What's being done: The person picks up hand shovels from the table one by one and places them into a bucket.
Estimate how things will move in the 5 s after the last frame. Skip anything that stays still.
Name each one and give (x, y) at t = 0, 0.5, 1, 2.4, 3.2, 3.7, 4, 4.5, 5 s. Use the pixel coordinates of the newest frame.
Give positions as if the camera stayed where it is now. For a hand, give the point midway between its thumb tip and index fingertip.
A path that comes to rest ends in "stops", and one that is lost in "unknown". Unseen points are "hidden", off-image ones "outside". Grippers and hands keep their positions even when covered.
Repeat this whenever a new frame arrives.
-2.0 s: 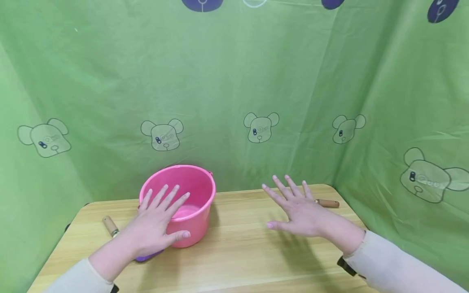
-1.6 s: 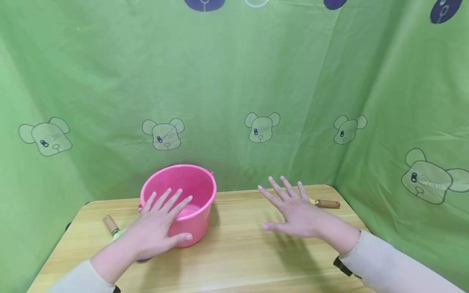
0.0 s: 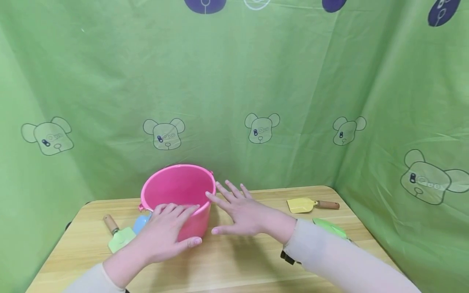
pink plastic bucket: (180, 204) (180, 204) (180, 204) (181, 203) (186, 204) (196, 205) (202, 205) (209, 204) (214, 205)
left hand: (213, 219) (212, 221) (206, 220) (204, 218) (206, 218) (213, 220) (220, 218) (226, 218) (231, 219)
right hand: (221, 209) (212, 210) (207, 211) (209, 214) (214, 216) (222, 217) (229, 217) (234, 217) (239, 218)

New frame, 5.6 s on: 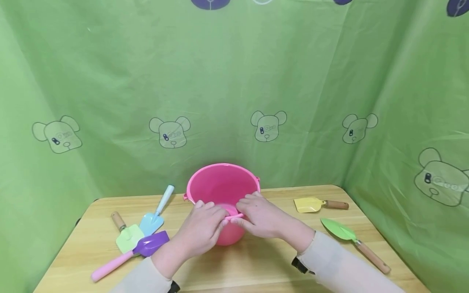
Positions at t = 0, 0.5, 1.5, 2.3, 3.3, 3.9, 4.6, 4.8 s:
pink plastic bucket: (223, 204) (226, 206) (229, 209) stops
left hand: (240, 219) (243, 221) (245, 228) (246, 229) (247, 228) (249, 227) (243, 223) (239, 221)
right hand: (248, 219) (250, 221) (253, 226) stops

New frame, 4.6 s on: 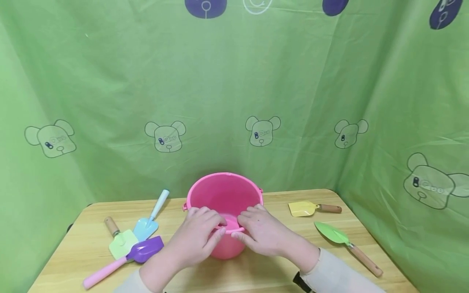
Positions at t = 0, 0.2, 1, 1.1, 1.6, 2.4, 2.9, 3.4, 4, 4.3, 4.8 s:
left hand: (238, 227) (234, 225) (208, 220) (203, 222) (181, 228) (156, 239) (142, 245) (139, 254) (134, 262) stops

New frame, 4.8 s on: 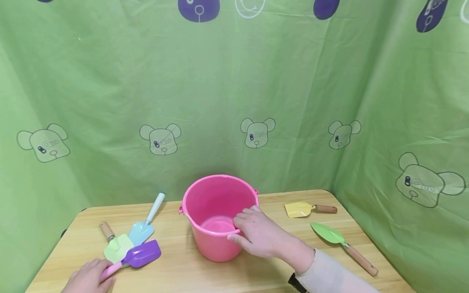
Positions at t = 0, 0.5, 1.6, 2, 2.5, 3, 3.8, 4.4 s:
purple shovel with pink handle: (122, 263) (122, 263) (125, 258) (127, 258) (128, 256) (127, 252) (133, 240) (135, 237)
left hand: (129, 271) (126, 271) (128, 264) (129, 262) (131, 259) (136, 255) (144, 246) (151, 237)

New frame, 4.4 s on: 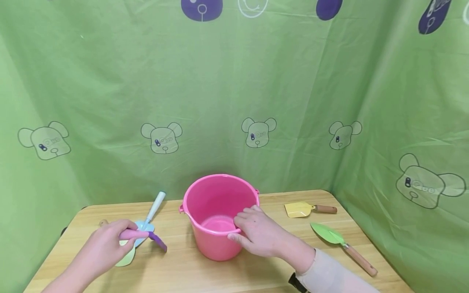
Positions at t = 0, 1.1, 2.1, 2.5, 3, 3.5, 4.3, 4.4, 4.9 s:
purple shovel with pink handle: (147, 234) (152, 226) (156, 218) (156, 211) (156, 202) (157, 194) (167, 178) (168, 177) (174, 177)
left hand: (151, 236) (164, 222) (170, 213) (170, 206) (171, 198) (169, 191) (171, 177) (171, 177) (175, 177)

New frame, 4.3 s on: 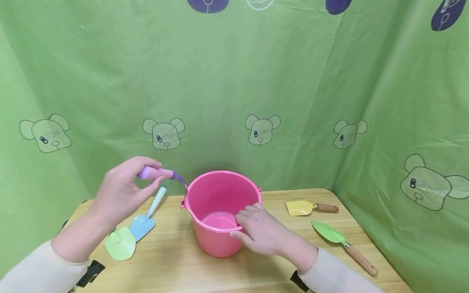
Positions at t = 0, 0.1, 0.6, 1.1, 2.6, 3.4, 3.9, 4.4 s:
purple shovel with pink handle: (169, 174) (171, 173) (176, 174) (190, 179) (217, 199) (224, 204) (228, 202) (230, 203)
left hand: (173, 173) (174, 173) (178, 174) (191, 178) (225, 195) (235, 197) (240, 195) (243, 196)

